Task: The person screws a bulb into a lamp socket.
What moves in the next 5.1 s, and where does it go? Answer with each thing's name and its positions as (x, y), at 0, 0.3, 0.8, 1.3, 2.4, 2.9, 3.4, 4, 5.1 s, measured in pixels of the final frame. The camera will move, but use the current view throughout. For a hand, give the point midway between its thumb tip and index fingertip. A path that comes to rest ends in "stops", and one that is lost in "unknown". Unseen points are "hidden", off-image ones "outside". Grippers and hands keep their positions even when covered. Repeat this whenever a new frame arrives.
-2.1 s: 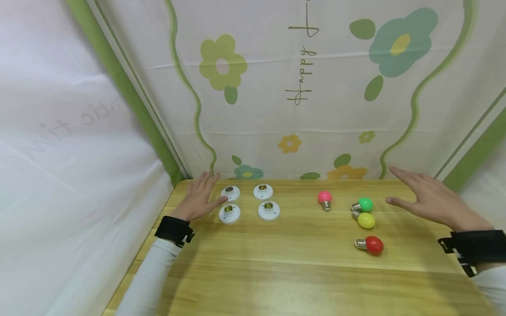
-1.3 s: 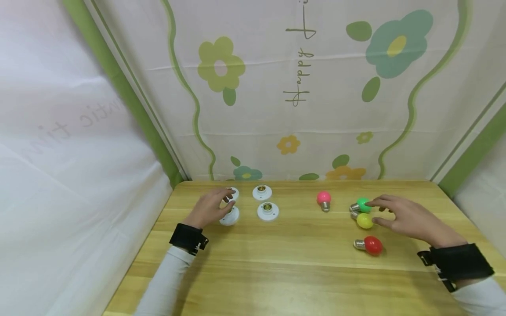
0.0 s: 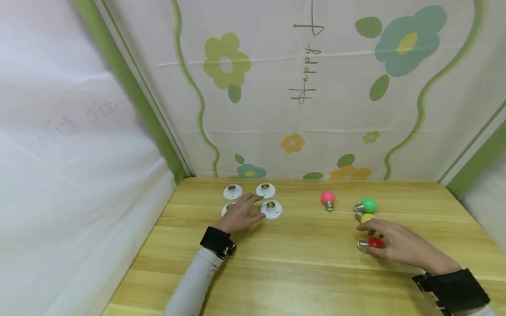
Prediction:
red light bulb: (375, 246) (375, 246) (374, 245) (370, 245) (366, 242) (364, 240) (357, 235) (352, 229) (341, 218)
left hand: (264, 208) (265, 209) (267, 209) (272, 211) (271, 214) (272, 215) (273, 215) (275, 215) (281, 219)
right hand: (362, 242) (362, 246) (365, 248) (364, 250) (363, 247) (361, 245) (355, 240) (351, 233) (338, 222)

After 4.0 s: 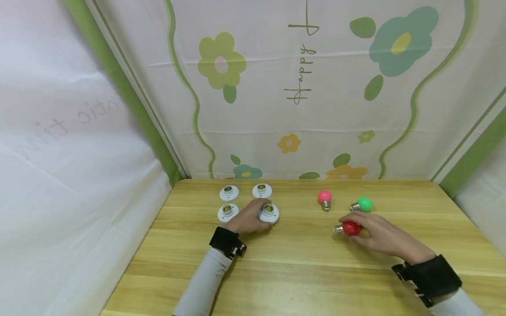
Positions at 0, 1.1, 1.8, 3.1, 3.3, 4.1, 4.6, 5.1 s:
red light bulb: (349, 228) (337, 217) (327, 211) (311, 206) (309, 207) (298, 212) stops
white round lamp socket: (269, 213) (274, 215) (277, 219) (283, 221) (284, 222) stops
left hand: (272, 215) (278, 219) (281, 222) (288, 225) (289, 226) (291, 227) stops
right hand: (347, 233) (335, 222) (325, 214) (309, 210) (306, 212) (297, 216) (296, 219) (294, 220)

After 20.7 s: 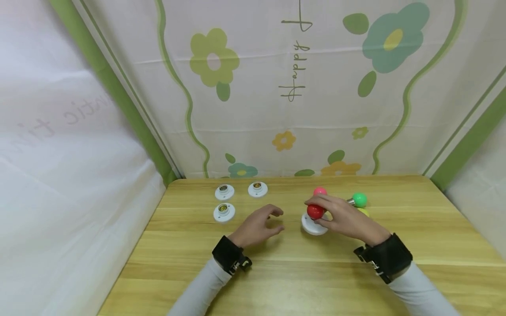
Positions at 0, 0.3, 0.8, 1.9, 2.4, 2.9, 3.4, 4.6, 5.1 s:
red light bulb: (315, 212) (320, 212) (327, 214) (333, 215) stops
white round lamp socket: (314, 224) (318, 226) (325, 226) (331, 227) stops
left hand: (284, 223) (280, 223) (277, 224) (275, 226) (274, 226) (270, 222) (259, 217) (227, 210) (222, 213)
right hand: (311, 216) (316, 217) (324, 217) (330, 219) (330, 219) (339, 212) (346, 212) (356, 215) (356, 217)

